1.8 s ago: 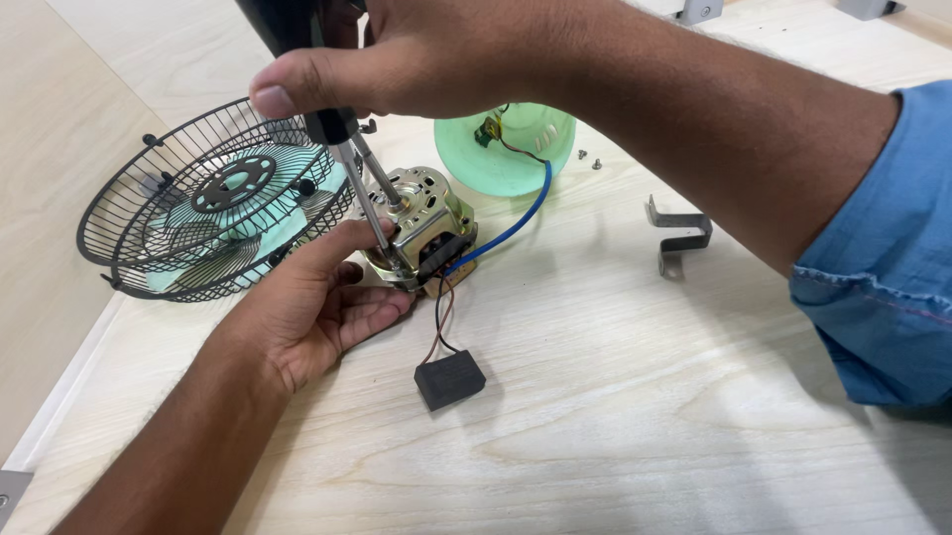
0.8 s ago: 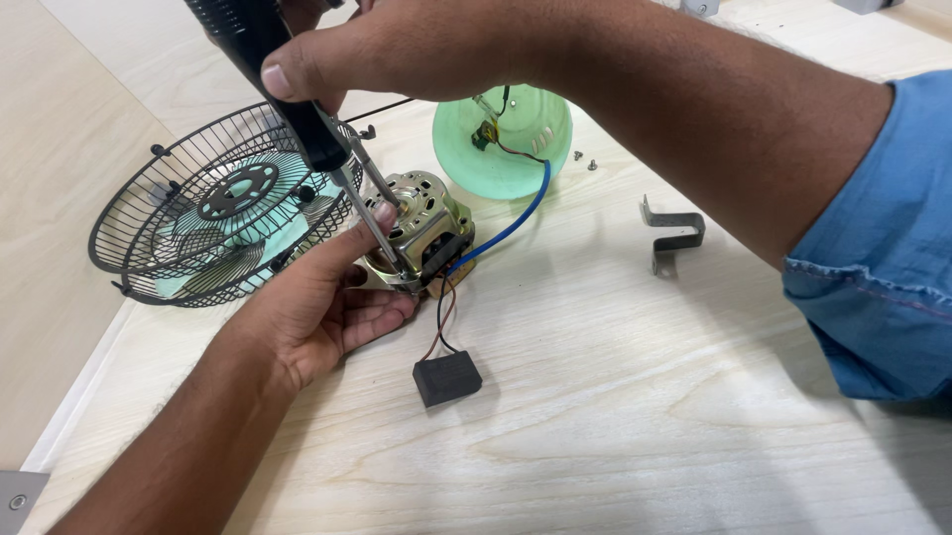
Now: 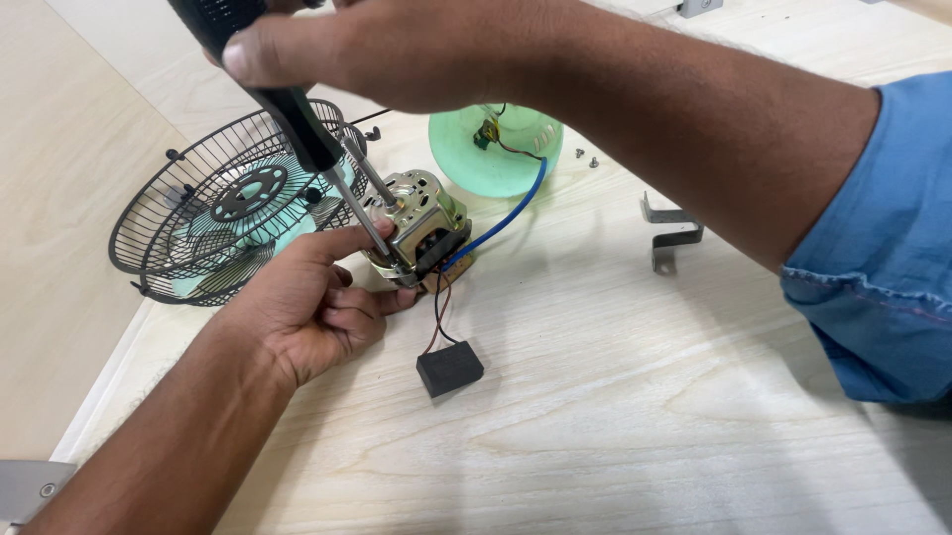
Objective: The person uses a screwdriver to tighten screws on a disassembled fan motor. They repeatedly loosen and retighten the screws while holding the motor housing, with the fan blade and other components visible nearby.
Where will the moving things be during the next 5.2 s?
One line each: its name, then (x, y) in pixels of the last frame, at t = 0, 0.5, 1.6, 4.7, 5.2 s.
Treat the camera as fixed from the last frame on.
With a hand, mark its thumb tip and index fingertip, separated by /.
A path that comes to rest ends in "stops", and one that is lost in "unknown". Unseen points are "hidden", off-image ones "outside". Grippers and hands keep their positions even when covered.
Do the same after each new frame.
metal fan motor: (418, 227) (424, 227) (431, 228) stops
right hand: (230, 59)/(246, 29) (220, 88)/(281, 58) (217, 78)/(242, 55) unknown

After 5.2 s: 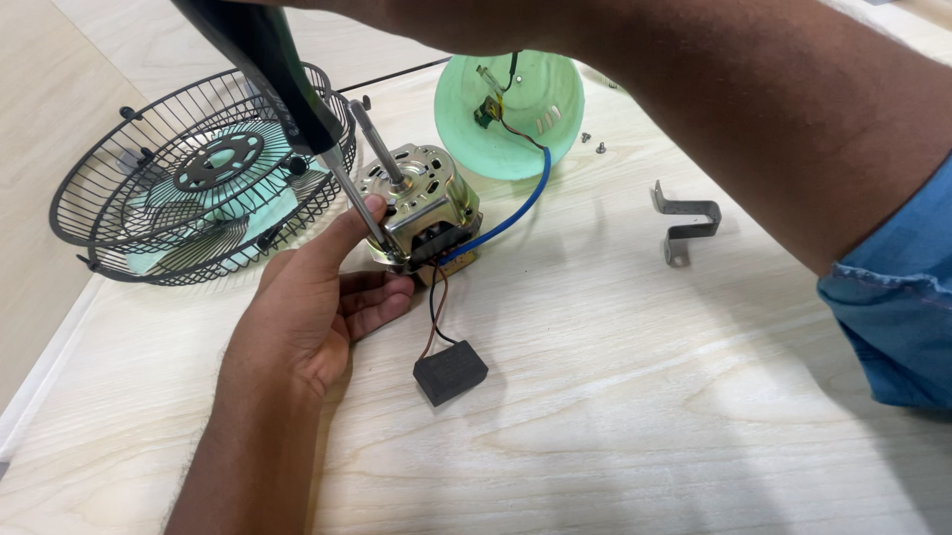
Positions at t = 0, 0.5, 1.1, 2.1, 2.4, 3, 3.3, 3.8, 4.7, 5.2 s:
black-handled screwdriver: hidden (282, 96) (252, 70) (261, 51) (243, 72) (232, 85) (242, 78) (238, 77) (191, 71) (251, 70)
left hand: (374, 198)/(385, 240) (379, 197)/(388, 235) (378, 202)/(386, 242) (381, 211)/(408, 257) (386, 210)/(406, 261) (387, 199)/(390, 267) (383, 208)/(401, 259) stops

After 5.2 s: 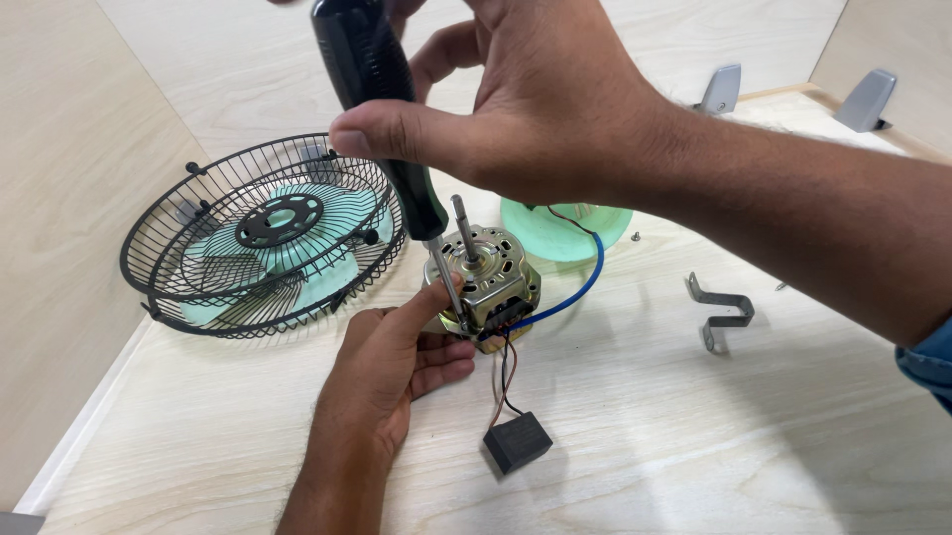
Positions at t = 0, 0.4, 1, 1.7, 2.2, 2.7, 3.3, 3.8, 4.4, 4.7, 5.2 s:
black-handled screwdriver: (405, 171) (403, 168) (409, 172) (413, 182) (404, 185) (407, 185) (415, 177) (411, 168) (417, 165) (418, 161) (411, 152)
left hand: (450, 279)/(451, 325) (448, 275)/(446, 328) (446, 272)/(447, 326) (446, 273)/(444, 326) (449, 271)/(437, 326) (436, 270)/(447, 325) (493, 349)/(456, 370) (471, 347)/(453, 355) (483, 354)/(442, 347) (485, 349)/(423, 230) (480, 336)/(472, 262)
right hand: (367, 152)/(354, 21) (383, 114)/(340, 24) (376, 150)/(368, 38) (375, 159)/(355, 54) (380, 151)/(338, 43) (403, 146)/(348, 43) (435, 137)/(387, 43) (407, 131)/(371, 30) (387, 118)/(366, 18) (384, 117)/(370, 14) (420, 104)/(395, 49)

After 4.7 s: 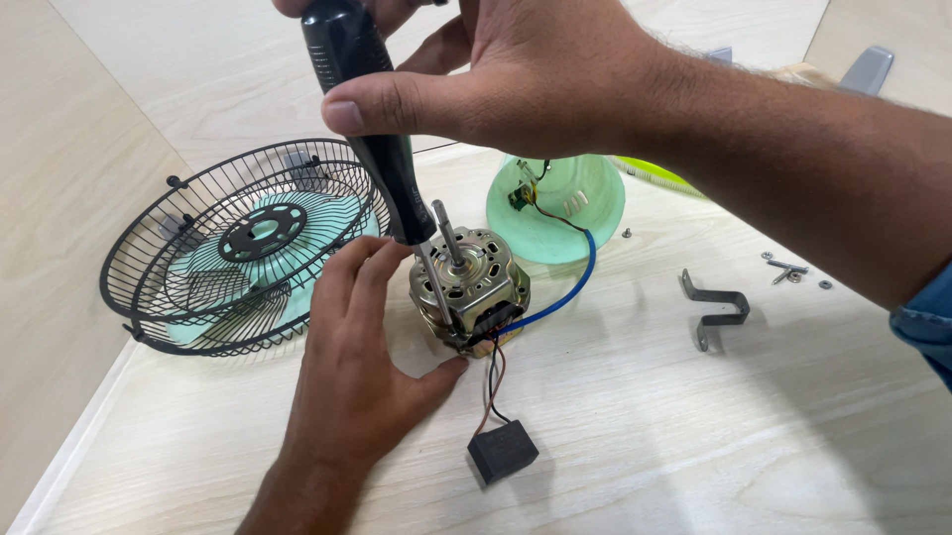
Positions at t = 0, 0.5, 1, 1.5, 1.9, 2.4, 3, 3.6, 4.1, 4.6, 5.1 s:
black-handled screwdriver: (390, 171) (380, 162) (398, 166) (378, 172) (381, 171) (404, 147) (384, 170) (382, 160) (390, 160) (384, 183) (392, 179)
left hand: (473, 359)/(404, 240) (467, 346)/(455, 270) (465, 350)/(453, 281) (458, 342)/(449, 279) (460, 343)/(448, 278) (459, 341)/(441, 284) (467, 346)/(451, 254) (464, 343)/(449, 268) (464, 340)/(450, 280) (464, 355)/(407, 261) (478, 348)/(450, 368)
right hand: (348, 127)/(330, 17) (385, 113)/(359, 53) (344, 117)/(382, 82) (333, 104)/(342, 68) (307, 116)/(331, 57) (329, 72)/(409, 65) (317, 114)/(353, 78) (322, 35)/(324, 36) (310, 94)/(362, 67) (376, 124)/(313, 19) (369, 135)/(331, 19)

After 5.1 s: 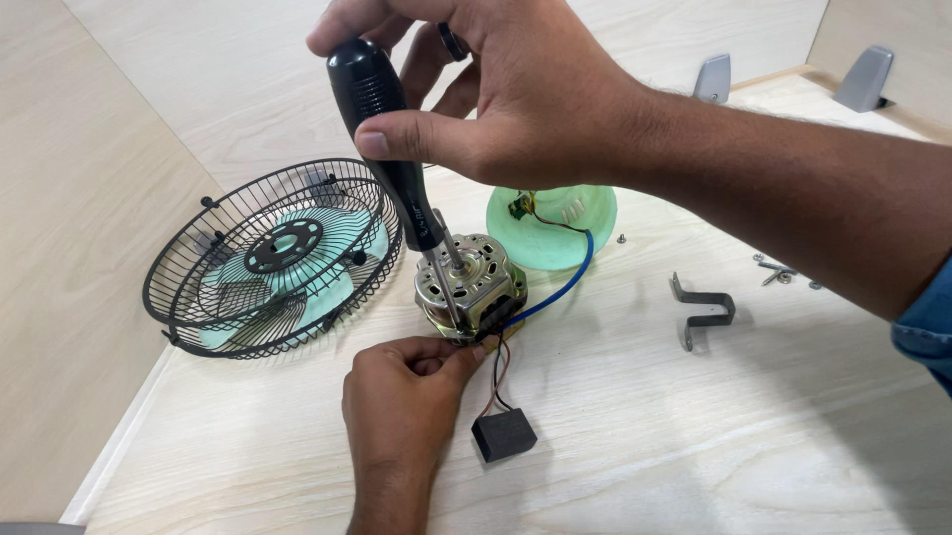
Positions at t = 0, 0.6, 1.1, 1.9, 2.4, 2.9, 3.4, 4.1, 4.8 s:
black-handled screwdriver: (406, 189) (403, 188) (389, 196) (396, 192) (404, 192) (411, 145) (585, 155) (711, 162) (753, 211)
black box capacitor: (503, 434) (503, 434) (503, 434) (503, 434) (503, 434) (503, 434) (507, 427) (428, 414) (395, 426)
mint green plastic motor cover: (552, 221) (552, 221) (552, 221) (552, 221) (552, 221) (552, 221) (552, 221) (553, 195) (554, 207)
silver bolt: (776, 267) (776, 267) (776, 267) (776, 267) (776, 267) (776, 267) (776, 267) (776, 267) (800, 270)
left hand: (489, 345)/(463, 363) (480, 350)/(463, 364) (479, 355)/(460, 368) (477, 351)/(462, 363) (477, 355)/(462, 367) (466, 357)/(449, 362) (515, 309)/(425, 252) (501, 308)/(456, 225) (480, 323)/(432, 235)
right hand: (386, 151)/(352, 55) (340, 162)/(348, 50) (340, 124)/(336, 74) (371, 106)/(362, 63) (333, 146)/(381, 79) (371, 75)/(385, 45) unknown

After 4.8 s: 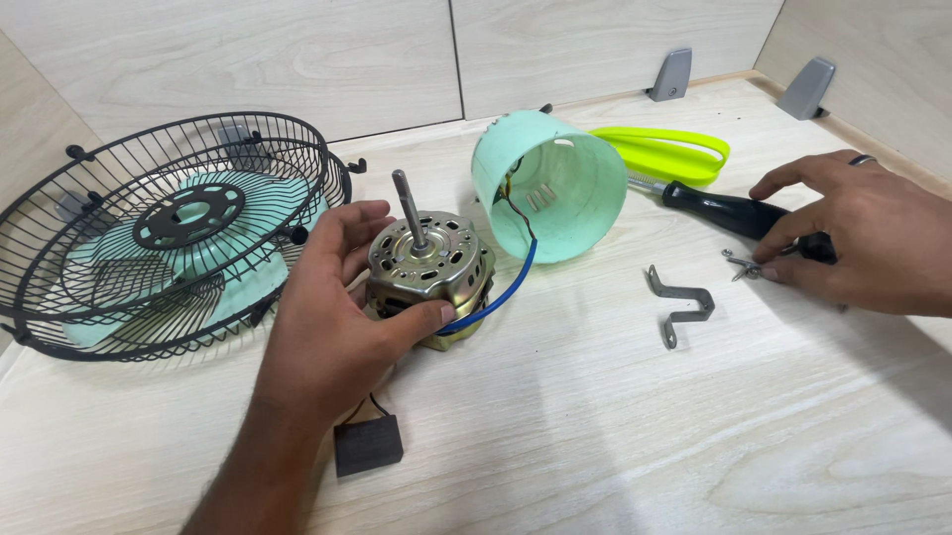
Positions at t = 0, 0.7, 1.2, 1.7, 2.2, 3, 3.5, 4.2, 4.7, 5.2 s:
black-handled screwdriver: (708, 207) (720, 208) (735, 210) stops
black box capacitor: (367, 444) (341, 441) (344, 441) (374, 425) (578, 288) hidden hidden (580, 245) (580, 245) hidden
mint green plastic motor cover: (549, 186) (531, 194) (538, 188) (534, 187) (479, 168) (467, 161) stops
silver bolt: (745, 265) (531, 237) (602, 49) (510, 196) (485, 231) (455, 290) (439, 321) hidden hidden hidden
small metal nut: (726, 253) (726, 253) (726, 253) (726, 253) (726, 253) (726, 253) (726, 253) (726, 253) (722, 257) (487, 329)
left hand: (453, 314)/(392, 212) (452, 350)/(407, 210) (461, 342)/(403, 217) (433, 346)/(387, 207) (467, 345)/(402, 245) (465, 360)/(396, 251) (467, 354)/(387, 250) (412, 333)/(341, 286) (452, 346)/(445, 339) (465, 336)/(473, 329)
right hand: (776, 273)/(773, 260) (565, 242)/(559, 228) (595, 67)/(577, 63) (514, 216)/(512, 183) (504, 234)/(489, 221) (456, 314)/(427, 266) (521, 234)/(502, 214) (777, 227)/(771, 215) (728, 262)/(718, 247) (504, 331)/(494, 316)

